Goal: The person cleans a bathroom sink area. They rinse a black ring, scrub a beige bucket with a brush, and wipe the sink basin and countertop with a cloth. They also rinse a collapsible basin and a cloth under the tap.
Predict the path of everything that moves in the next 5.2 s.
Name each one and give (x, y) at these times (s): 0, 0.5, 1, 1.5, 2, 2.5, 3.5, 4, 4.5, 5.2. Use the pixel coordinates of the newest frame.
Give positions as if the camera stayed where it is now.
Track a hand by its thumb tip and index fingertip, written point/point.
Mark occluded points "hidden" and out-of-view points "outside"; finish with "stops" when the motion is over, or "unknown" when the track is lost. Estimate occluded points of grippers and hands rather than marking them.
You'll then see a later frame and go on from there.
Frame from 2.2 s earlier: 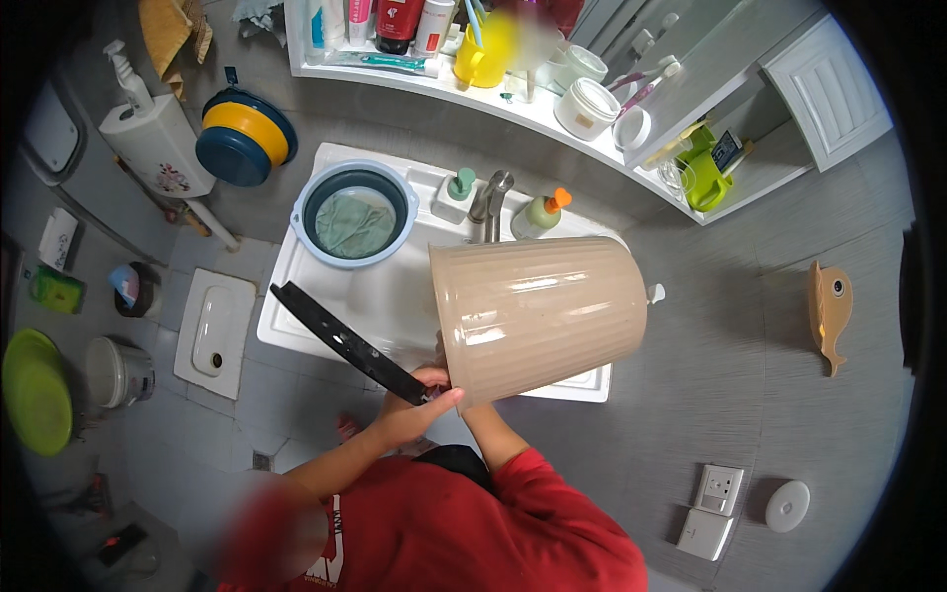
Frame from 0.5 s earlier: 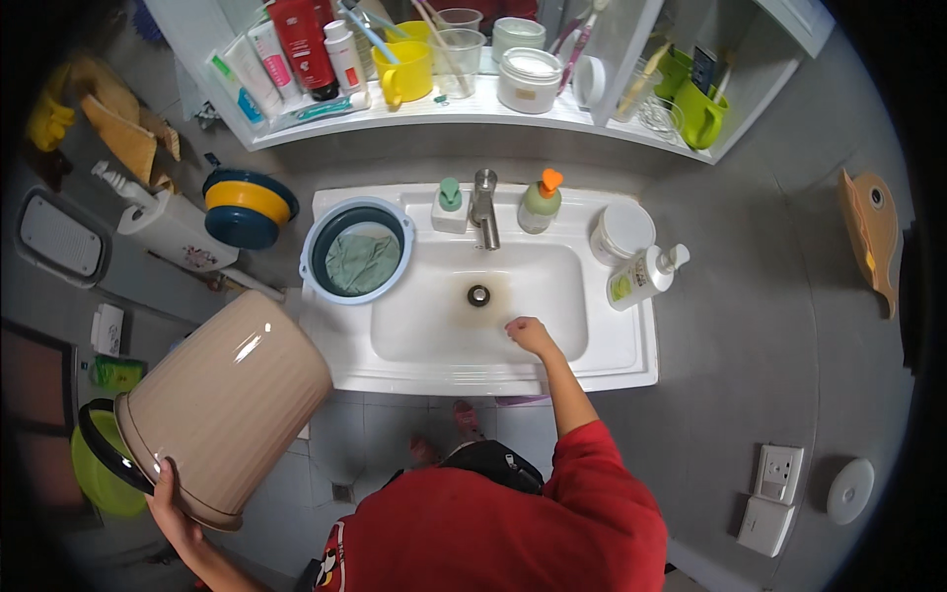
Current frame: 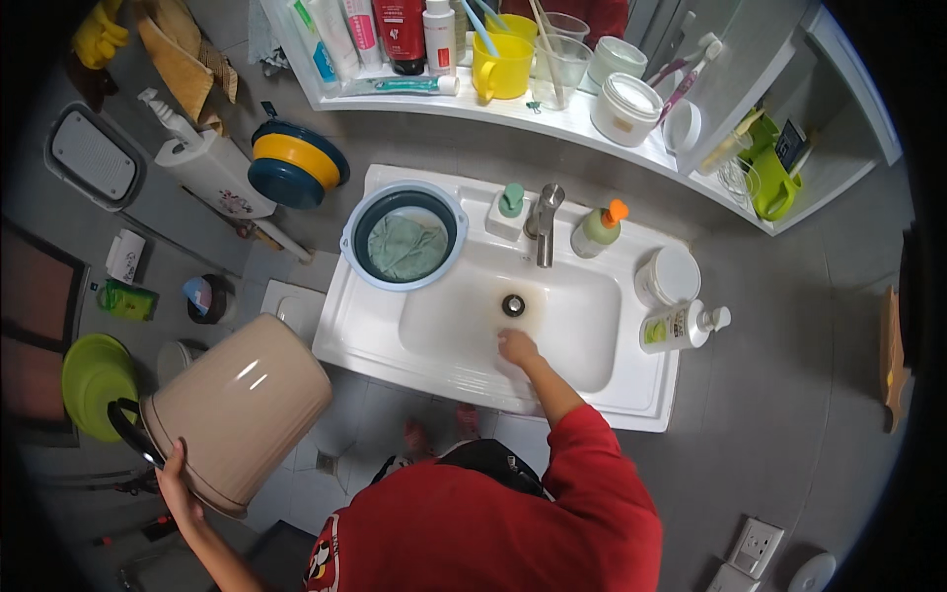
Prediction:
beige ribbed bucket: (237, 411) (261, 426) (265, 452) (236, 428) (196, 439) (203, 405) (318, 372) (321, 365) stops
black plastic ring: (133, 432) (181, 463) (192, 496) (175, 468) (171, 431) (198, 406) (316, 372) (319, 364) stops
left hand: (175, 439)/(172, 428) (217, 458)/(216, 453) (231, 482)/(227, 478) (234, 462)/(231, 465) (262, 459)/(260, 452) (263, 447)/(264, 444) (384, 520)/(383, 515) (385, 519)/(385, 517) (333, 479)/(335, 475) (400, 476)/(403, 473)
right hand: (503, 336)/(501, 335) (465, 274)/(466, 278) (436, 303)/(438, 307) (390, 343)/(388, 342) (221, 383)/(232, 377) (286, 391)/(288, 394) (364, 386)/(370, 387) (395, 431)/(397, 428) (428, 516)/(437, 520) (424, 406)/(421, 409)

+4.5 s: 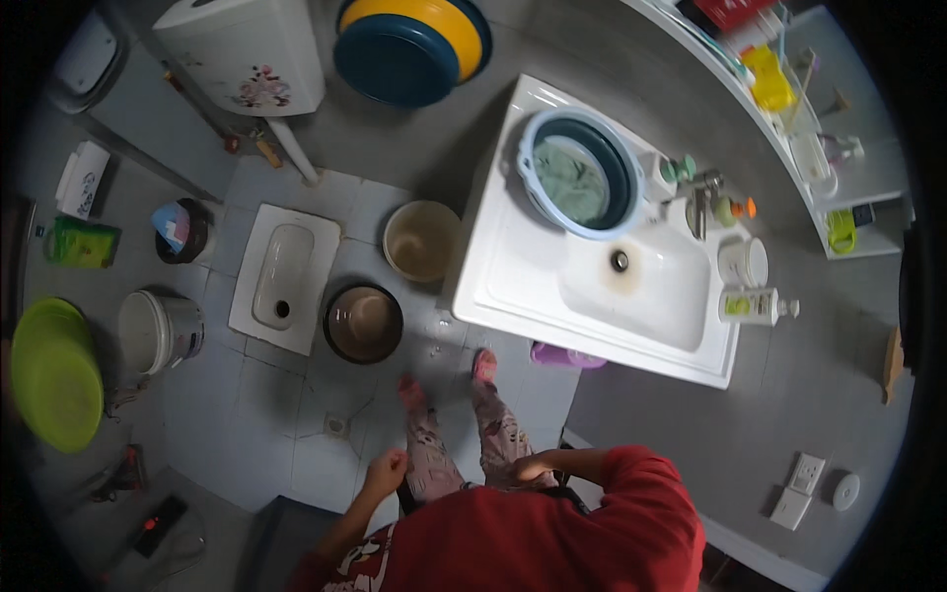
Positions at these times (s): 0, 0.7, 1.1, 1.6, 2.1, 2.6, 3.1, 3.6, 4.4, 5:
green cloth: (570, 182) (570, 182) (539, 180) (590, 163) (546, 193) (568, 169) (554, 184) (570, 178) (651, 255) (643, 287)
left hand: (408, 464)/(405, 457) (501, 447)/(499, 442) (563, 210)/(559, 202) (557, 121)/(554, 120) (524, 185)/(520, 162) (547, 145)/(554, 165) (527, 170)/(518, 164) (550, 173)/(535, 165) (630, 254)/(632, 272) (622, 275)/(599, 268)
right hand: (510, 484)/(517, 485) (592, 367)/(587, 371) (565, 183)/(558, 172) (606, 155)/(599, 150) (557, 204)/(559, 167) (548, 178)/(552, 163) (559, 178)/(569, 170) (569, 201)/(568, 170) (631, 272)/(636, 269) (653, 278)/(650, 283)

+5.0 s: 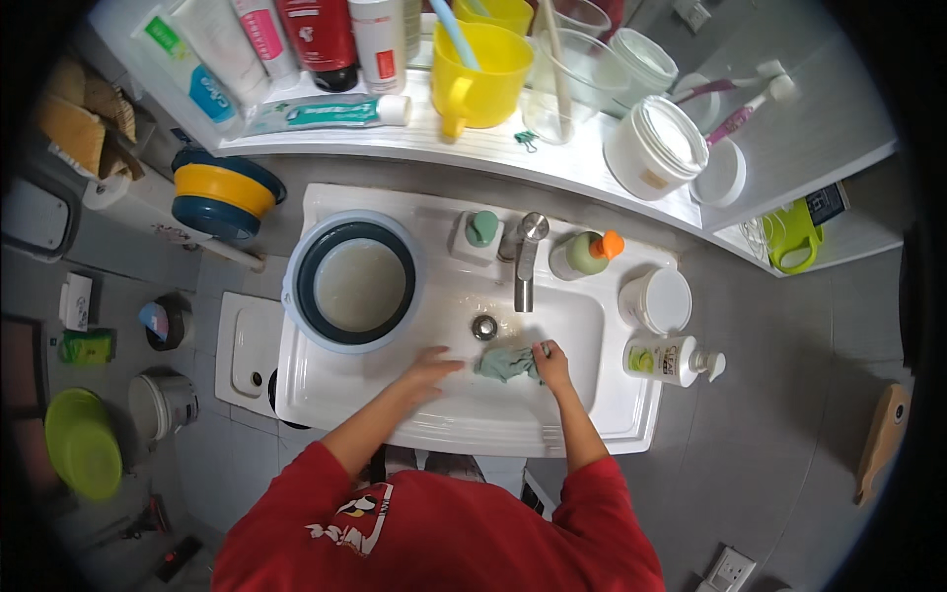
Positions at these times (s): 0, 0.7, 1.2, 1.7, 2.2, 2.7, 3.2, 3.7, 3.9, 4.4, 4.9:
light blue collapsible basin: (354, 281) (428, 349) (465, 350) (482, 350) (487, 346) (493, 344) (491, 362) (485, 345) stops
green cloth: (507, 363) (534, 377) (543, 368) (498, 346) (478, 346) (471, 359) (486, 329) (483, 349) (469, 361) (504, 359) (511, 352)
left hand: (459, 362)/(450, 349) (409, 396)/(412, 386) (438, 393)/(425, 364) (455, 390)/(439, 356) (451, 381)/(445, 351) (456, 371)/(454, 342) (454, 392)/(451, 365) (453, 371)/(447, 343) (455, 353)/(452, 342) (459, 372)/(455, 343) (460, 371)/(455, 344)
right hand: (535, 344)/(537, 347) (543, 275)/(535, 274) (518, 377)/(526, 364) (500, 340)/(513, 331) (482, 371)/(478, 365) (466, 371)/(478, 351) (496, 312)/(505, 302) (486, 354)/(484, 334) (471, 351)/(474, 336) (509, 372)/(502, 356) (519, 256)/(530, 252)

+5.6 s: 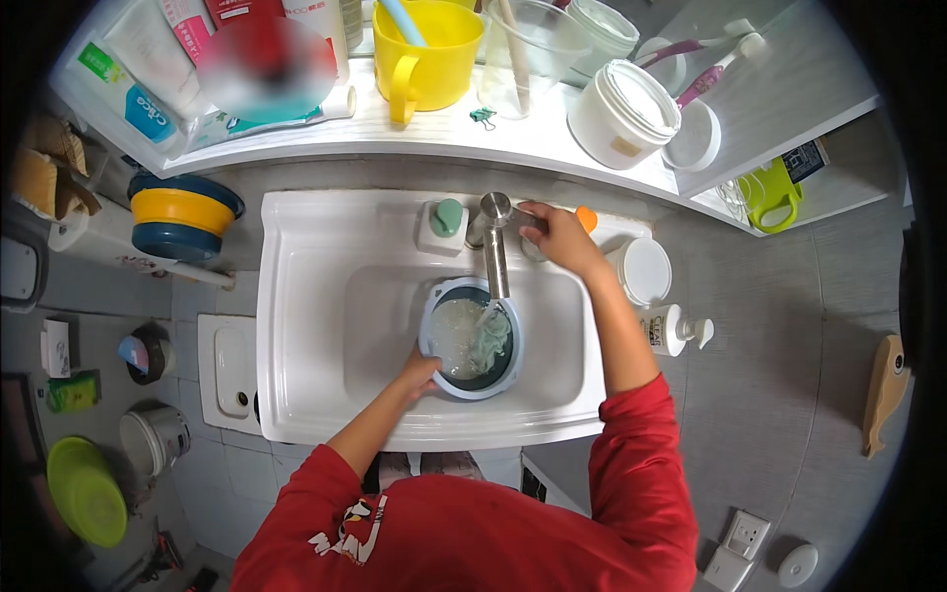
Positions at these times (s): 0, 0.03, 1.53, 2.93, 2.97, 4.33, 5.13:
light blue collapsible basin: (472, 337) (473, 337) (462, 338) (480, 356) (478, 356) (403, 350) (398, 351)
green cloth: (490, 339) (490, 339) (428, 348) (531, 353) (514, 356) (462, 378) (438, 375)
left hand: (442, 365)/(435, 341) (440, 365)/(431, 341) (414, 344)/(412, 334) (479, 363)/(485, 345) (477, 363)/(484, 345) (370, 335)/(372, 322) (379, 341)/(383, 329)
right hand: (526, 232)/(526, 208) (530, 236)/(531, 217) (428, 354)/(431, 336) (527, 370)/(531, 346) (511, 377)/(513, 352) (456, 369)/(454, 369) (445, 378)/(448, 360)

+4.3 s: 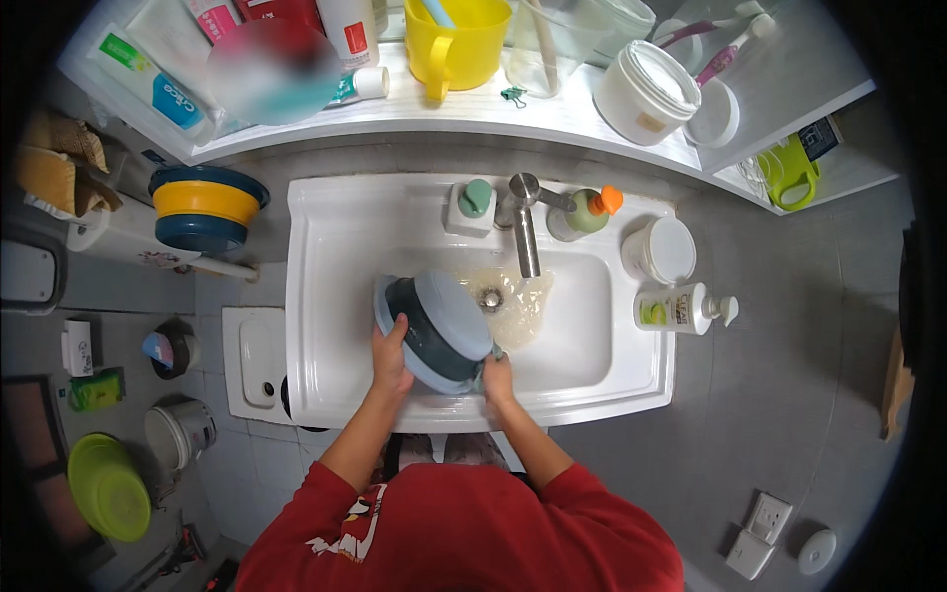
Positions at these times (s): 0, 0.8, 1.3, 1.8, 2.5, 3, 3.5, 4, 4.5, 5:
light blue collapsible basin: (435, 330) (430, 331) (423, 338) (418, 333) (386, 332) (339, 339) (317, 348) (298, 342) (294, 329) (274, 335)
green cloth: (493, 360) (470, 354) (499, 303) (429, 294) (493, 340) (484, 342) (438, 325) (432, 219) (405, 232) (372, 230)
left hand: (403, 316)/(404, 303) (412, 321)/(415, 310) (405, 344)/(397, 326) (407, 345)/(401, 327) (376, 357)/(367, 334) (321, 368)/(312, 341) (306, 386)/(291, 353) (288, 379)/(275, 348) (281, 366)/(270, 335) (263, 376)/(251, 345)
right hand: (486, 350)/(484, 350) (477, 358)/(480, 340) (493, 317)/(502, 301) (423, 298)/(425, 286) (488, 334)/(488, 325) (494, 311)/(496, 314) (428, 310)/(443, 294) (413, 242)/(423, 213) (410, 246)/(418, 226) (368, 235)/(368, 217)

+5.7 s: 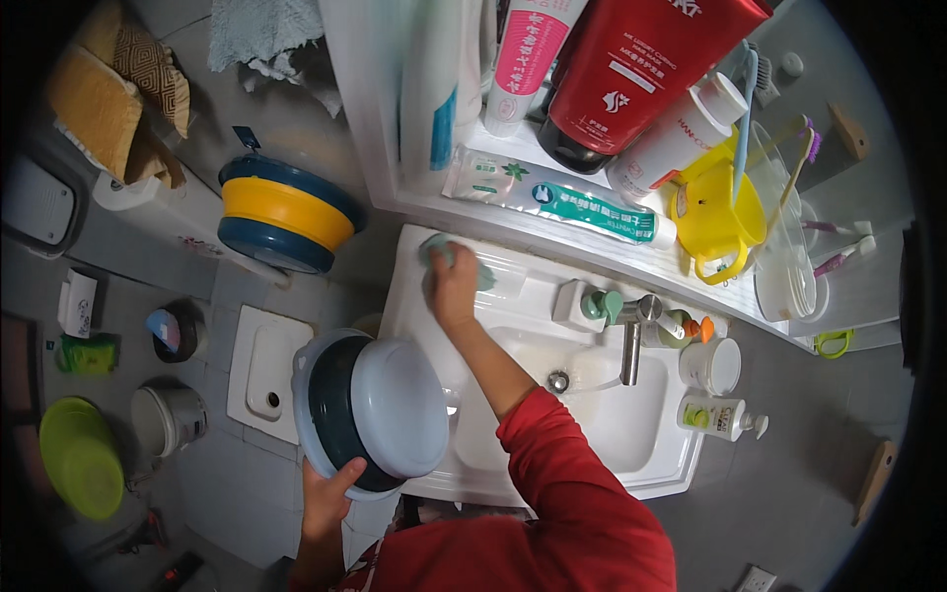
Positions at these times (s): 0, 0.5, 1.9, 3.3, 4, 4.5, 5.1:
light blue collapsible basin: (371, 411) (354, 412) (308, 440) (428, 359) (427, 316) (435, 319) (435, 319)
green cloth: (450, 259) (430, 245) (414, 289) (449, 445) (492, 344) (522, 383) (555, 428)
steel faucet with lever: (635, 333) (635, 333) (635, 333) (635, 333) (635, 333) (635, 333) (638, 311)
left hand: (363, 463)/(336, 418) (354, 462)/(328, 418) (307, 490)/(275, 446) (434, 432)/(437, 418) (416, 402)/(427, 382) (603, 420)/(626, 391) (653, 361)/(671, 333)
right hand: (445, 274)/(443, 253) (430, 270)/(419, 246) (413, 285)/(419, 270) (458, 463)/(446, 464) (482, 345)/(497, 336) (516, 425)/(516, 413) (555, 428)/(558, 414)

